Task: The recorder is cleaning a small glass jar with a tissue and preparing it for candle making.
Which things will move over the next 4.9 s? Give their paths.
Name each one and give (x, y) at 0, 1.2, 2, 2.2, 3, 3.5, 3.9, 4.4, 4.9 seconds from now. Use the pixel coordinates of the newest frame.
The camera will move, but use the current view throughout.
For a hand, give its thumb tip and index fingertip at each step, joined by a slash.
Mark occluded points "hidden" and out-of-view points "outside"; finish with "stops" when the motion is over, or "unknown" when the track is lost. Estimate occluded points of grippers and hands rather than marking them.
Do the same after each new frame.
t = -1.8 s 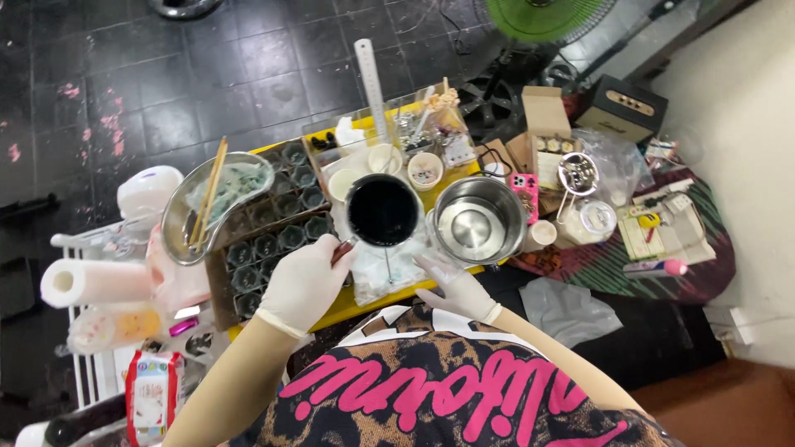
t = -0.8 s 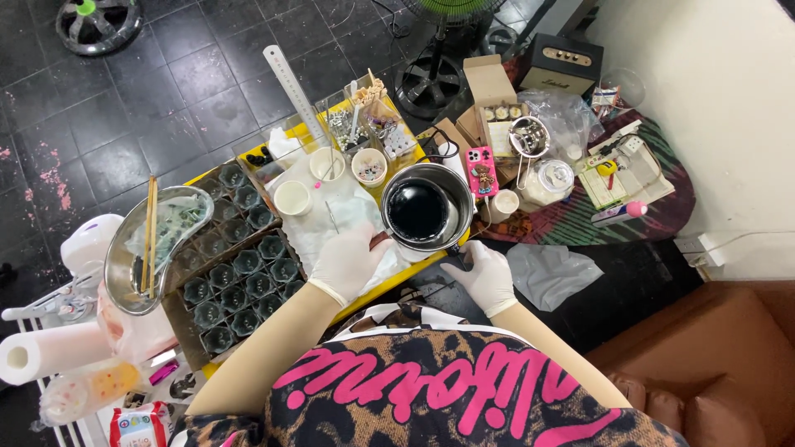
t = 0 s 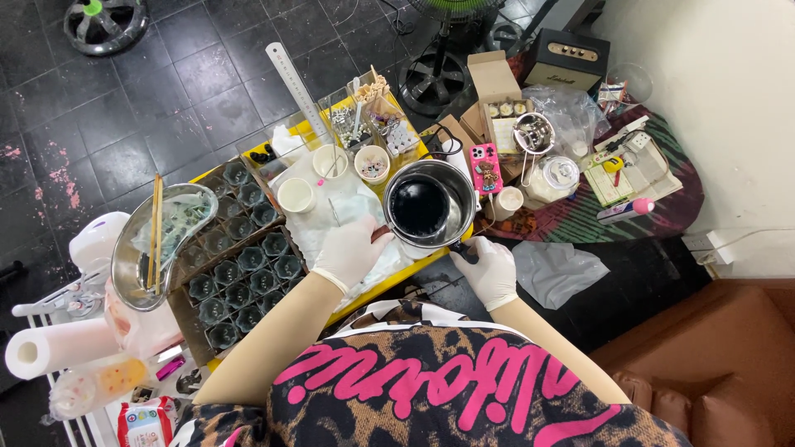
left hand: (390, 235)/(371, 236) (380, 237)/(364, 241) (359, 228)/(347, 217) (355, 228)/(344, 218) (328, 246)/(321, 236) (316, 258)/(309, 251) (312, 263)/(307, 259) (306, 280)/(304, 276) (225, 304)/(223, 298)
right hand: (453, 256)/(468, 245) (452, 252)/(467, 249) (448, 250)/(470, 244) (451, 252)/(469, 244) (449, 250)/(466, 246) (444, 256)/(457, 244) (457, 262)/(468, 265) (451, 273)/(467, 278) (393, 304)/(407, 312)

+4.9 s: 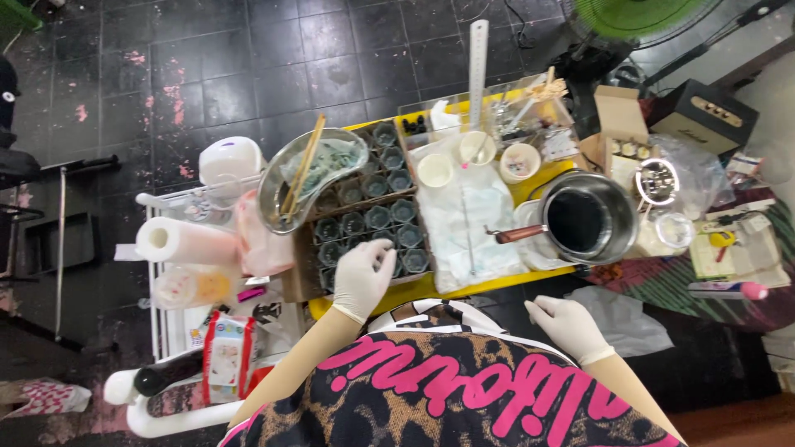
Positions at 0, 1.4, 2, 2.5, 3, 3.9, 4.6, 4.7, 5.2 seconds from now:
white tissue: (443, 117) (460, 117) (458, 97) (380, 208) (405, 265) (438, 226) (461, 232) (460, 231) (481, 237)
left hand: (393, 253)/(390, 248) (326, 237)/(320, 223) (331, 249)/(327, 235) (368, 218)/(362, 190) (395, 275)/(388, 250) (391, 235)/(426, 232) (434, 246)/(463, 230) (447, 255)/(463, 245) (485, 277)/(480, 233)
right hand: (529, 306)/(536, 318) (429, 135)/(458, 111) (429, 121)/(455, 100) (414, 226)/(397, 216) (415, 275)/(414, 259) (472, 240)/(451, 232) (511, 223)/(481, 220) (509, 226)/(480, 226) (515, 210)/(488, 213)

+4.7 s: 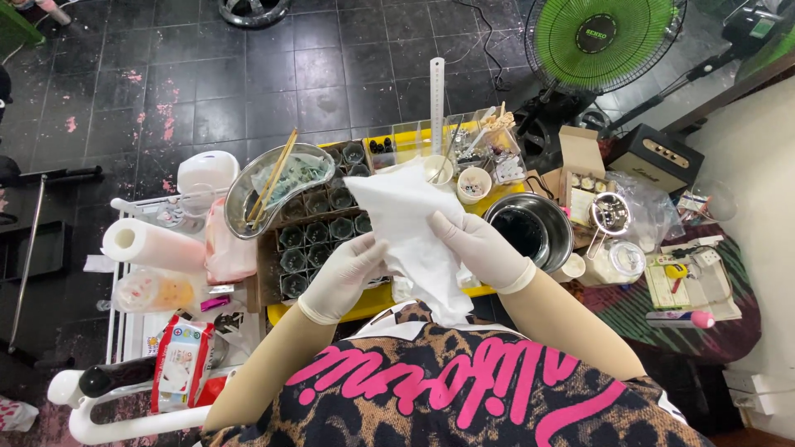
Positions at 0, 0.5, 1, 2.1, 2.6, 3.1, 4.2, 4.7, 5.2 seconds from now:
white tissue: (412, 233) (431, 240) (436, 247) (412, 237) (403, 237) (411, 213) (405, 252) (398, 268) (401, 259)
left hand: (383, 244)/(402, 238) (414, 264)/(415, 225) (400, 276)/(397, 211) (367, 219)/(380, 223) (375, 202)/(393, 202) (397, 217)/(390, 184) (384, 253)/(395, 243) (359, 267)/(372, 260) (352, 259)/(371, 255)
right hand: (440, 219)/(417, 221) (446, 205)/(424, 208) (458, 194)/(442, 199) (452, 216)/(434, 220) (454, 198)/(425, 207) (435, 211)/(437, 163) (436, 249)/(411, 228) (438, 250)/(428, 249) (447, 256)/(432, 264)

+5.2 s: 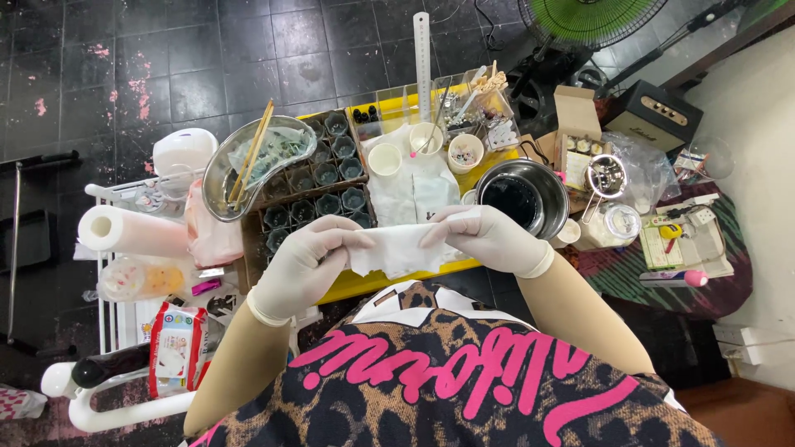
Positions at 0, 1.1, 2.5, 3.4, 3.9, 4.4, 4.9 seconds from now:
white tissue: (397, 250) (429, 248) (514, 143) (425, 140) (434, 152) (443, 210) (417, 237)
white spray bottle: hidden hidden (522, 199) (529, 204) (705, 273) (638, 311) (473, 303)
left hand: (346, 253)/(366, 248) (418, 232)/(421, 189) (511, 148)/(502, 136) (417, 138)/(407, 129) (418, 158)/(417, 148) (434, 210)/(433, 201) (405, 239)/(412, 217)
right hand: (446, 243)/(431, 252) (433, 240)/(431, 233) (528, 249)/(529, 246) (531, 225)/(542, 232) (678, 258)/(730, 260) (613, 320)/(647, 265) (453, 328)/(457, 270)

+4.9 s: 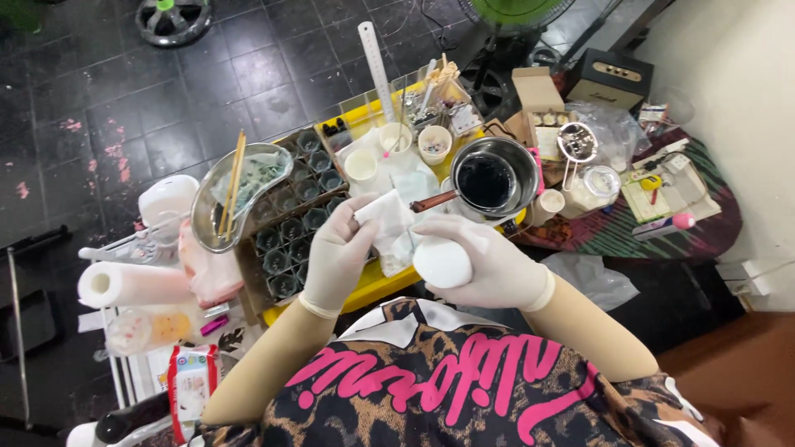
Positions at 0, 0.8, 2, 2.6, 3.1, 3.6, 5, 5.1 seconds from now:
white tissue: (386, 217) (376, 223) (382, 249) (372, 205) (373, 200) (370, 201) (377, 209) (372, 212)
white spray bottle: (442, 262) (414, 249) (434, 244) (408, 242) (403, 248) (402, 250) (417, 230) (420, 227)
left hand: (374, 221)/(378, 200) (366, 232)/(366, 204) (387, 248)/(394, 242) (361, 202)/(373, 192) (361, 204)/(376, 193) (360, 208)/(374, 198) (373, 217)/(368, 185) (358, 209)/(374, 195)
right hand: (428, 287)/(417, 231) (410, 278)/(395, 222) (441, 276)/(403, 241) (402, 268)/(385, 231) (403, 271)/(379, 236) (402, 274)/(381, 238) (413, 258)/(384, 195) (417, 256)/(387, 193)

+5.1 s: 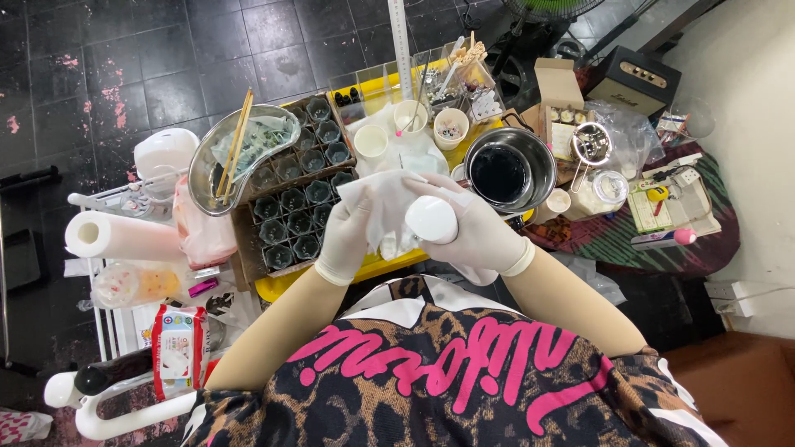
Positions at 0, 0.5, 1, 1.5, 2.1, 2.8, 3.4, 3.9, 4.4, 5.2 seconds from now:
white tissue: (383, 199) (352, 205) (362, 206) (360, 209) (363, 211) (363, 207) (366, 212) (378, 213) (401, 206) (372, 212)
white spray bottle: (431, 220) (458, 206) (407, 227) (405, 231) (405, 237) (408, 244) (407, 240) (416, 234) (637, 268) (545, 187)
left hand: (368, 193)/(386, 181) (334, 188)/(352, 186) (344, 190)/(376, 180) (337, 186)/(392, 182) (330, 184)/(390, 179) (345, 194)/(380, 184) (355, 190)/(398, 182) (367, 191)/(411, 193) (383, 183)/(408, 184) (353, 193)/(367, 187)
right hand: (426, 249)/(402, 180) (439, 226)/(433, 194) (400, 254)/(381, 221) (396, 254)/(379, 220) (395, 257)/(380, 210) (400, 260)/(379, 205) (398, 258)/(386, 202) (397, 262)/(401, 202) (611, 277)/(637, 237) (559, 206)/(568, 212)

